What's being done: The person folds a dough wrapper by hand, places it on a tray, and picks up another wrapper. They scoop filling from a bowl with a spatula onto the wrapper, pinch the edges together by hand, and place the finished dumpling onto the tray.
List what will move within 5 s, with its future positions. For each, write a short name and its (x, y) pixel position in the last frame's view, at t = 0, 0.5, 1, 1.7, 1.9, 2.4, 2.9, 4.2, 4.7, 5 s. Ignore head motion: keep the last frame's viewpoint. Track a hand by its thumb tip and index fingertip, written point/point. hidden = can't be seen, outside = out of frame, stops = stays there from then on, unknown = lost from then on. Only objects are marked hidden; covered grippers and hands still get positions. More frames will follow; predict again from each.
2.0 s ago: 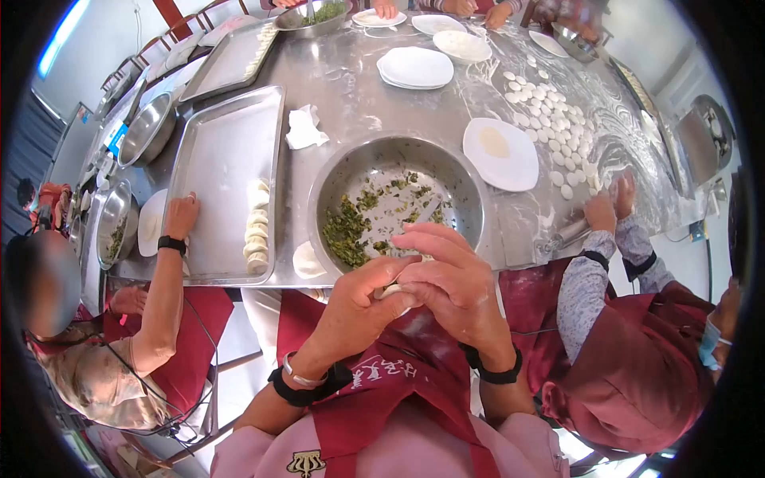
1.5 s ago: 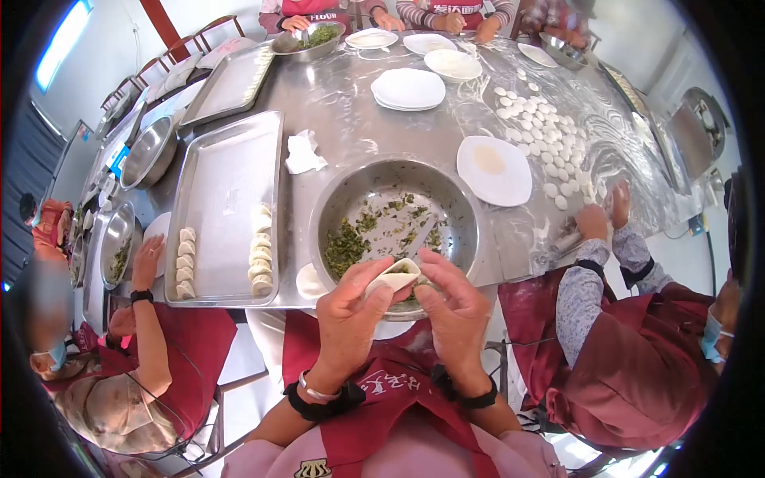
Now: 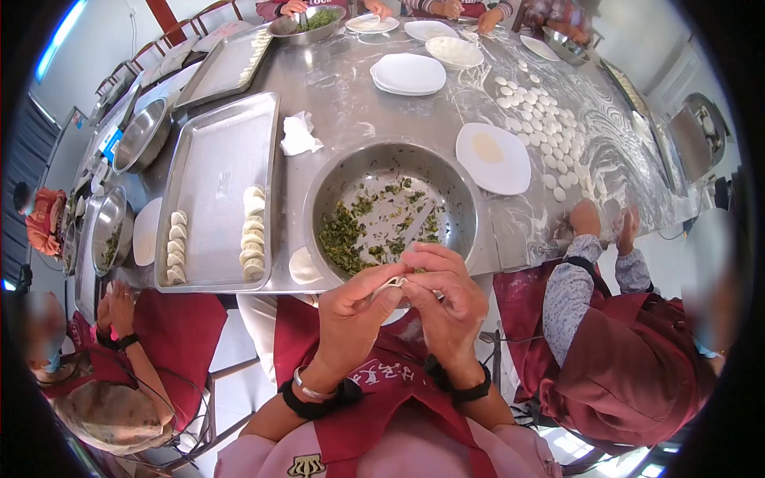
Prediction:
folded dumpling: (391, 288) (391, 292) (397, 287) (399, 287) (401, 289) (400, 286) (402, 295) (400, 311) (398, 333) (396, 326)
left hand: (395, 291)/(399, 264) (390, 298)/(400, 269) (397, 301)/(402, 265) (405, 303)/(404, 260) (409, 304)/(404, 263) (405, 299)/(403, 258) (405, 307)/(406, 264) (396, 318)/(400, 272) (398, 326)/(400, 280) (391, 324)/(392, 292)
right hand: (405, 287)/(408, 270) (400, 294)/(405, 284) (412, 294)/(416, 276) (414, 292)/(417, 272) (409, 302)/(409, 281) (406, 294)/(410, 276) (399, 302)/(406, 269) (393, 305)/(393, 289) (385, 328)/(387, 313) (384, 318)/(377, 298)

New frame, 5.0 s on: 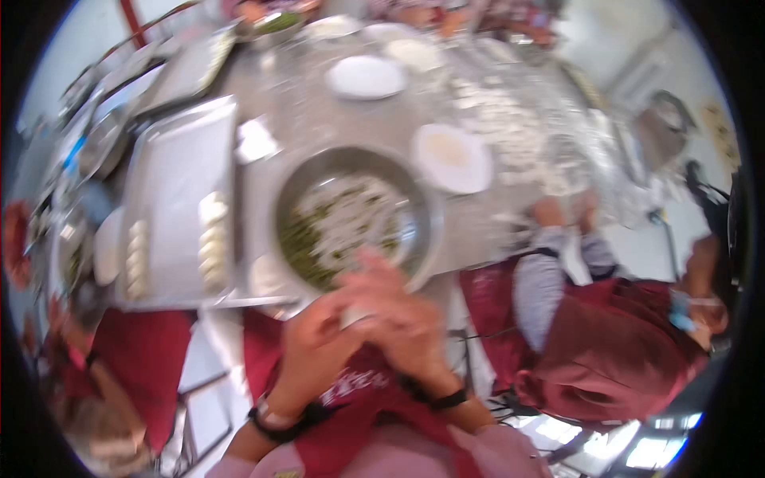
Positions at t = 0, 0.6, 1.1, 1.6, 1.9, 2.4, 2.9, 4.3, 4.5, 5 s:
folded dumpling: (367, 327) (362, 313) (358, 301) (333, 315) (312, 330) (281, 346) (291, 357) hidden hidden (324, 340)
left hand: (361, 326)/(359, 294) (346, 306)/(345, 288) (365, 309)/(370, 285) (317, 329)/(329, 282) (296, 341)/(309, 295) (266, 358)/(278, 309) (263, 358)/(296, 317) (312, 359)/(350, 320) (342, 349)/(352, 322) (323, 346)/(324, 315)
right hand: (353, 320)/(345, 300) (339, 306)/(335, 279) (363, 294)/(363, 256) (338, 328)/(343, 294) (314, 333)/(314, 311) (286, 344)/(280, 326) (298, 357)/(293, 334) (344, 355)/(343, 348) (338, 334)/(333, 324) (314, 337)/(313, 324)

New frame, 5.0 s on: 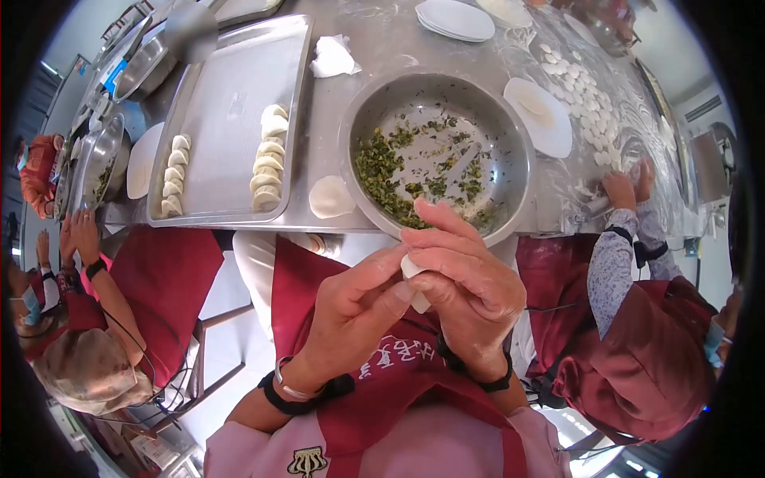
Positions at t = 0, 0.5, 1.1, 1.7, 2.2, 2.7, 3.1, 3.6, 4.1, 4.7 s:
folded dumpling: (416, 281) (411, 295) (409, 311) (390, 276) (390, 271) (381, 263) (346, 250) (221, 187) (237, 198) (239, 200)
left hand: (408, 288)/(415, 250) (408, 295)/(418, 262) (412, 305)/(419, 266) (401, 315)/(398, 240) (346, 281)/(404, 236) (347, 265)/(394, 227) (344, 256)/(364, 219) (223, 190)/(229, 176) (232, 198)/(241, 183) (236, 194)/(243, 184)
right hand: (410, 275)/(414, 256) (400, 285)/(409, 272) (394, 315)/(392, 280) (380, 287)/(381, 251) (378, 279)/(378, 231) (378, 271)/(392, 210) (357, 262)/(368, 209) (436, 265)/(432, 249) (435, 267)/(428, 250) (445, 272)/(440, 254)

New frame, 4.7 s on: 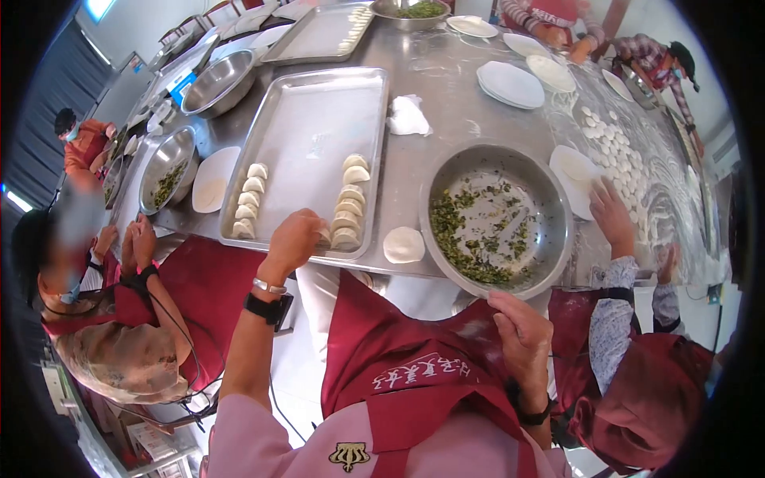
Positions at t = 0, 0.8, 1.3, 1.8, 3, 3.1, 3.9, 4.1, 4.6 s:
round dough wrapper: (404, 245) (422, 266) (439, 286) (450, 295) (449, 274) (444, 278) (408, 303) (404, 297) (397, 253)
flat metal filling spatula: (512, 225) (512, 225) (512, 225) (512, 225) (533, 236) (521, 221) (508, 230) (496, 239) (462, 216)
left hand: (318, 231)/(324, 223) (406, 240)/(409, 236) (438, 285)/(440, 270) (442, 287)/(437, 280) (447, 293)/(453, 261) (444, 299)/(448, 266) (398, 299)/(410, 286) (391, 289)/(409, 279) (376, 244)/(398, 234)
right hand: (498, 315)/(497, 301) (528, 268)/(528, 260) (480, 293)/(479, 257) (467, 295)/(469, 279) (545, 229)/(545, 221) (543, 217)/(543, 210) (527, 218)/(523, 216) (530, 221)/(526, 217) (463, 198)/(464, 197)

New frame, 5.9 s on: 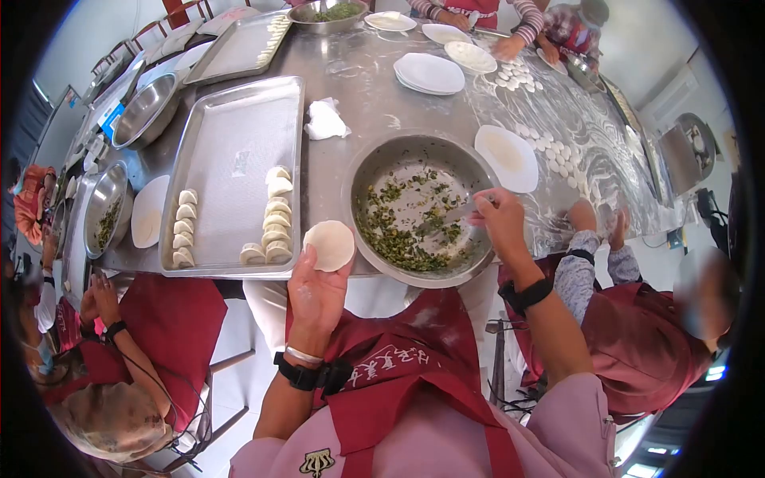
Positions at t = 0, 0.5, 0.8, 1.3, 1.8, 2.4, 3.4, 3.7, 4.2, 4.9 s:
round dough wrapper: (329, 245) (334, 246) (340, 243) (376, 219) (373, 236) (379, 252) (387, 235) (373, 235) (388, 228) (407, 238)
flat metal filling spatula: (448, 217) (415, 224) (423, 230) (418, 214) (424, 225) (427, 239) (409, 239) (427, 239) (410, 229) (453, 259)
left hand: (309, 244)/(325, 227) (312, 243)/(330, 228) (321, 235)/(340, 221) (352, 206)/(374, 197) (341, 220)/(375, 211) (348, 235)/(384, 229) (329, 225)/(387, 204) (314, 229)/(372, 206) (314, 209)/(395, 190) (361, 217)/(410, 210)
right hand: (478, 197)/(475, 198) (435, 214)/(430, 215) (449, 207)/(442, 208) (457, 216)/(453, 208) (481, 218)/(470, 212) (469, 218)/(458, 217) (461, 233)/(449, 228) (480, 237)/(470, 232) (468, 285)/(466, 279) (528, 271)/(516, 267)

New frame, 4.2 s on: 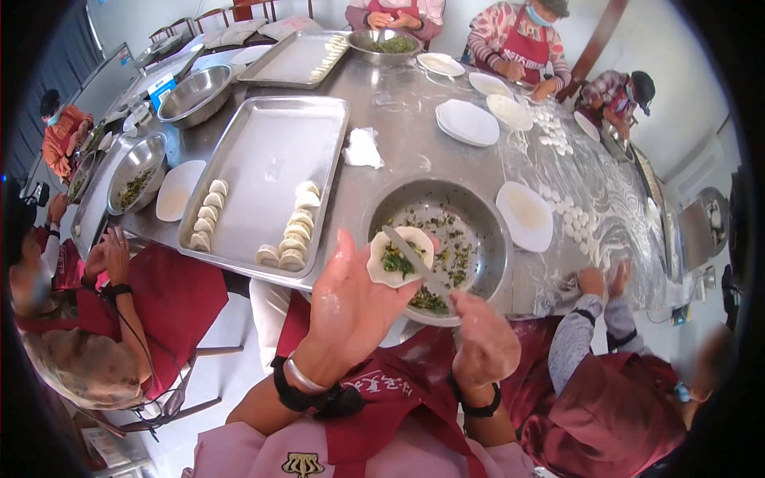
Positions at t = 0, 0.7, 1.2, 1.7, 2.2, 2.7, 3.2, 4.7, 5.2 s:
round dough wrapper: (399, 257) (414, 271) (385, 274) (406, 280) (435, 283) (434, 281) (442, 302) (439, 303) (437, 305)
flat metal filling spatula: (420, 265) (454, 302) (436, 316) (442, 265) stops
left hand: (339, 226)/(412, 225) (377, 244)/(422, 247) (346, 254)/(388, 253) (380, 258)/(414, 260) (409, 261)/(444, 265) (406, 251)/(442, 256) (423, 279)/(450, 282) (424, 308)/(425, 284) (425, 315)/(431, 295)
right hand: (459, 321)/(458, 316) (518, 321)/(509, 316) (478, 320)/(473, 307) (510, 350)/(522, 305) (686, 398)/(702, 357) (568, 326)/(571, 319) (451, 333)/(456, 314) (440, 319)/(453, 303) (442, 320)/(457, 297)

